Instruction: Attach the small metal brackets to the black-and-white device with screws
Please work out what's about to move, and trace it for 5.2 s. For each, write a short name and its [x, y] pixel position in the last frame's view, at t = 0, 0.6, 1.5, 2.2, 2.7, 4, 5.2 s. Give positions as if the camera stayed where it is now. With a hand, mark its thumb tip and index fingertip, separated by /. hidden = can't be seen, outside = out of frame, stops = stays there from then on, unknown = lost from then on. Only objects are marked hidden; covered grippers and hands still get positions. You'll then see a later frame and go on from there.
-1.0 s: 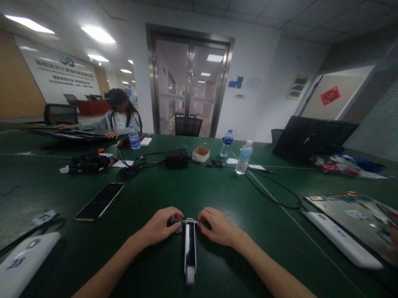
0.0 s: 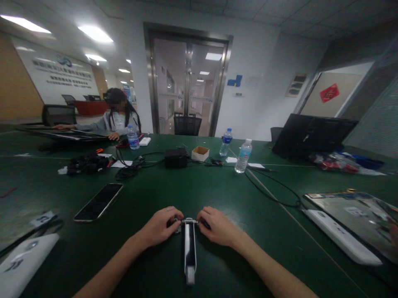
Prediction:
flat metal hinge bracket: [178, 228] [178, 229] [180, 227] [179, 227] [188, 216] hidden hidden
left hand: [180, 223]/[184, 221] [180, 223]/[184, 221] [181, 221]/[184, 220] [181, 221]/[184, 221] [176, 214]/[179, 216] [177, 218]/[181, 217] [177, 219]/[182, 217]
right hand: [200, 225]/[199, 224] [200, 225]/[199, 224] [202, 220]/[201, 220] [201, 219]/[199, 213] [200, 219]/[190, 212] [230, 176]/[229, 178] [229, 175]/[229, 175]

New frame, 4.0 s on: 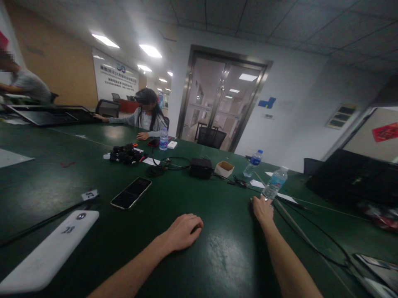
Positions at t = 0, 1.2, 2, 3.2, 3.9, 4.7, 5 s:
right hand: [257, 200]/[254, 202] [255, 199]/[254, 198] [260, 203]/[263, 194] [260, 203]/[270, 205] [257, 207]/[262, 208] stops

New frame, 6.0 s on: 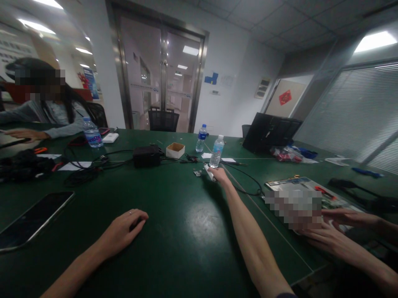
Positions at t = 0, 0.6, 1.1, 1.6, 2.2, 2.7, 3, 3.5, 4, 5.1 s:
black-and-white device: [210, 173] [213, 174] [213, 169] [211, 170] [185, 190] [158, 240] [160, 244] [162, 244] [161, 249] [160, 249]
left hand: [142, 223]/[148, 220] [142, 224]/[149, 221] [142, 224]/[148, 221] [142, 224]/[149, 221] [143, 222]/[148, 218] [144, 222]/[150, 220] [146, 225]/[154, 221] [153, 229]/[160, 228] [152, 228]/[159, 227] [151, 228]/[158, 226]
right hand: [208, 169]/[210, 173] [213, 170]/[212, 172] [212, 173]/[214, 171] [212, 176]/[213, 169] [184, 192]/[183, 191] [175, 191]/[179, 190] [207, 174]/[214, 171] [192, 168]/[197, 166] [170, 201]/[168, 192] [189, 206]/[183, 205]

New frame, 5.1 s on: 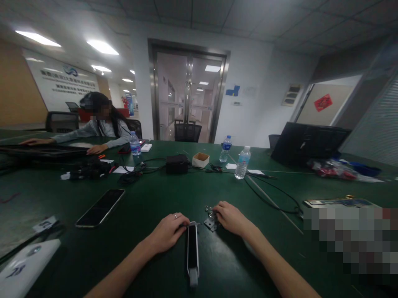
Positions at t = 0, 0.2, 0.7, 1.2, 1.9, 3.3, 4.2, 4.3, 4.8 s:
right hand: [218, 214]/[212, 213] [219, 214]/[216, 214] [214, 212]/[211, 215] [226, 204]/[224, 204] [211, 217]/[210, 218] [204, 229]/[202, 227] [210, 221]/[204, 216] [218, 215]/[212, 213] [217, 224]/[216, 224]

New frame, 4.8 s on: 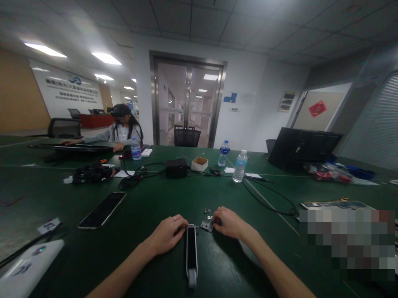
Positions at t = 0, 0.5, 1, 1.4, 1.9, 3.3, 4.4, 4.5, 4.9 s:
right hand: [215, 225]/[214, 225] [216, 225]/[214, 225] [216, 227]/[215, 226] [216, 227]/[216, 226] [204, 231]/[202, 232] [200, 232]/[200, 229] [197, 230]/[194, 228] [196, 230]/[194, 227] [219, 218]/[216, 220]

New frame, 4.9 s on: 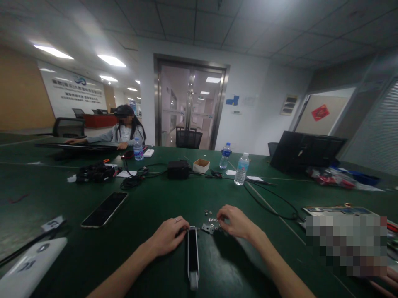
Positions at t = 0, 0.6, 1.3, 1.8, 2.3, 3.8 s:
right hand: [220, 221]/[217, 222] [218, 227]/[216, 227] [205, 231]/[202, 229] [201, 230]/[199, 229] [220, 212]/[220, 209] [217, 216]/[214, 214]

